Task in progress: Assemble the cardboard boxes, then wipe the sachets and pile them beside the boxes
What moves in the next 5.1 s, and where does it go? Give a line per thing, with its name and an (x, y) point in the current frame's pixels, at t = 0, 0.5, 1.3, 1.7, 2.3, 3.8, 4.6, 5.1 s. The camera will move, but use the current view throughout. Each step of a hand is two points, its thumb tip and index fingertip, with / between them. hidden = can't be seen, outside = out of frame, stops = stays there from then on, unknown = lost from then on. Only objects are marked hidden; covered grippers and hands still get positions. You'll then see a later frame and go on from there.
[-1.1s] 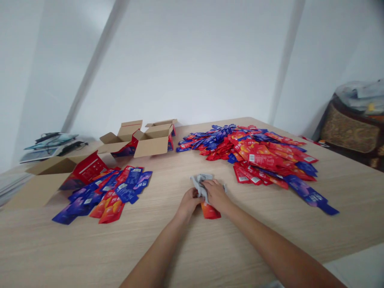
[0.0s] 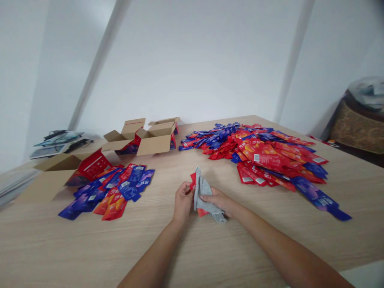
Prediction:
grey wiping cloth: (206, 198) (212, 195) (209, 180) (199, 194) (209, 180) (216, 179) (207, 189) (197, 198)
red sachet: (197, 194) (192, 179) (134, 179) (135, 187) stops
red sachet: hidden hidden hidden hidden hidden (200, 193) (200, 194) (210, 183)
left hand: (199, 188)/(195, 188) (189, 181)/(187, 183) (147, 188)/(151, 181) (151, 181)/(157, 172) unknown
right hand: (199, 197)/(196, 193) (204, 187)/(201, 188) (211, 184)/(211, 174) (205, 201)/(196, 186) (215, 189)/(206, 186) (221, 187)/(211, 178) (210, 186)/(203, 181) (200, 199)/(192, 191)

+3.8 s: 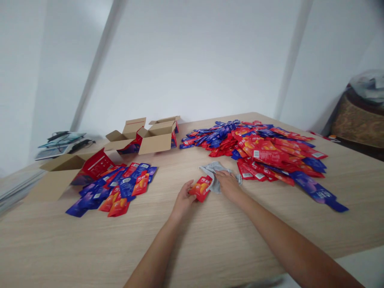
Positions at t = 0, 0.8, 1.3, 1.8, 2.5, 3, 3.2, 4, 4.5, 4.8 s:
grey wiping cloth: (217, 174) (208, 184) (199, 193) (208, 189) (221, 184) (220, 187) (220, 185) (219, 181) (220, 175) (222, 172)
red sachet: (201, 188) (201, 188) (211, 178) (201, 180) (214, 200) (166, 176) (153, 171) (151, 177) (150, 181) (150, 181)
left hand: (199, 196)/(197, 182) (208, 195)/(206, 183) (199, 188)/(203, 186) (201, 188)/(201, 182) (212, 202)/(211, 205) (182, 183)/(180, 174) (166, 179)/(166, 171) (155, 177)/(158, 172) (215, 153)/(216, 151) (201, 162)/(203, 164)
right hand: (222, 182)/(212, 174) (211, 181)/(204, 177) (201, 193)/(194, 186) unknown

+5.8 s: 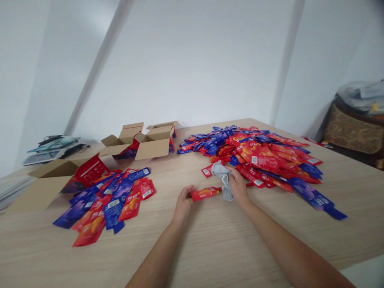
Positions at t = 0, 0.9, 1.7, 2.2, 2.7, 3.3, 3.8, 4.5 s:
grey wiping cloth: (224, 179) (207, 187) (223, 185) (210, 207) (212, 199) (221, 187) (202, 194) (219, 185)
red sachet: (205, 193) (206, 211) (200, 188) (195, 183) (125, 175) hidden hidden hidden
red sachet: (209, 170) (209, 170) (209, 170) (209, 170) (209, 170) (221, 167) (219, 185) (207, 197)
left hand: (194, 200)/(196, 188) (211, 205)/(209, 194) (199, 187)/(199, 184) (196, 188)/(196, 184) (133, 172)/(129, 171) (214, 177)/(215, 169) (202, 195)/(206, 193) (199, 198)/(200, 190)
right hand: (228, 177)/(221, 169) (211, 189)/(207, 185) (222, 173)/(218, 178) (199, 200)/(195, 193) (207, 187)/(205, 191) (218, 180)/(216, 172) (202, 204)/(195, 191) (218, 185)/(212, 178)

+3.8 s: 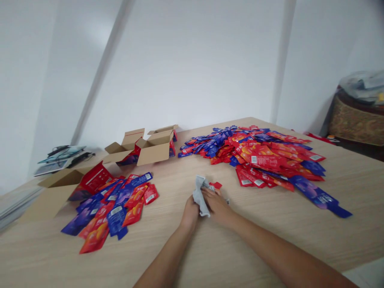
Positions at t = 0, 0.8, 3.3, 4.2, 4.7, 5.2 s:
grey wiping cloth: (202, 196) (219, 187) hidden (209, 184) (226, 173) (217, 173)
red sachet: (214, 188) (203, 200) (199, 200) (141, 186) hidden hidden
left hand: (202, 197)/(206, 195) (199, 200)/(200, 192) (193, 196)/(191, 205) (157, 193)/(159, 184) (156, 190)/(158, 183) (212, 158)/(213, 149)
right hand: (203, 207)/(195, 194) (217, 187)/(211, 180) unknown

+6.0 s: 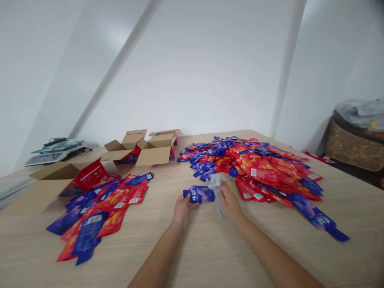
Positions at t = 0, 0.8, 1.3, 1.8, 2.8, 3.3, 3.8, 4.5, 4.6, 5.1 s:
grey wiping cloth: (217, 192) (223, 197) (208, 232) (200, 200) (226, 200) (219, 206) (219, 212) (211, 212) (210, 211) (219, 198)
blue sachet: (200, 194) (190, 209) (187, 209) (199, 227) (200, 201) (204, 210) (203, 216) (160, 187) (145, 186) (142, 190)
left hand: (193, 195)/(195, 194) (189, 193)/(189, 193) (189, 196)/(190, 194) (204, 205)/(205, 201) (204, 203)/(207, 195) (209, 203)/(211, 198) (210, 207)/(212, 206) (163, 199)/(170, 189) (139, 206)/(153, 193) (154, 195)/(160, 187)
right hand: (218, 193)/(213, 182) (225, 191)/(219, 184) (208, 220)/(201, 229) (205, 207)/(197, 199) (225, 187)/(221, 184) (216, 192)/(211, 189) (220, 189)/(218, 187) (207, 213)/(202, 200) (207, 211)/(203, 199) (217, 200)/(217, 190)

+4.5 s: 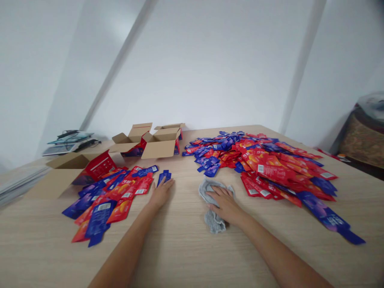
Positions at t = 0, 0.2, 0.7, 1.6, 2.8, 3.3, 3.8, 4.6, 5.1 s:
grey wiping cloth: (214, 205) (213, 204) (223, 192) (204, 209) (232, 190) (204, 213) (208, 212) (222, 191) (221, 191)
blue sachet: (164, 178) (149, 177) (146, 181) (160, 183) (160, 183) (160, 183) (160, 183) (160, 183) (128, 184)
blue sachet: (212, 170) (212, 170) (212, 170) hidden (208, 189) (211, 186) (209, 189) (176, 180) (140, 181)
left hand: (167, 190)/(174, 181) (144, 196)/(157, 184) (159, 186)/(165, 178) unknown
right hand: (210, 206)/(206, 193) (210, 204)/(206, 193) (220, 194)/(220, 184) (209, 202)/(198, 191) (240, 186)/(233, 183) (210, 206)/(197, 197) (214, 203)/(202, 192) (228, 192)/(221, 182) (228, 192)/(221, 183)

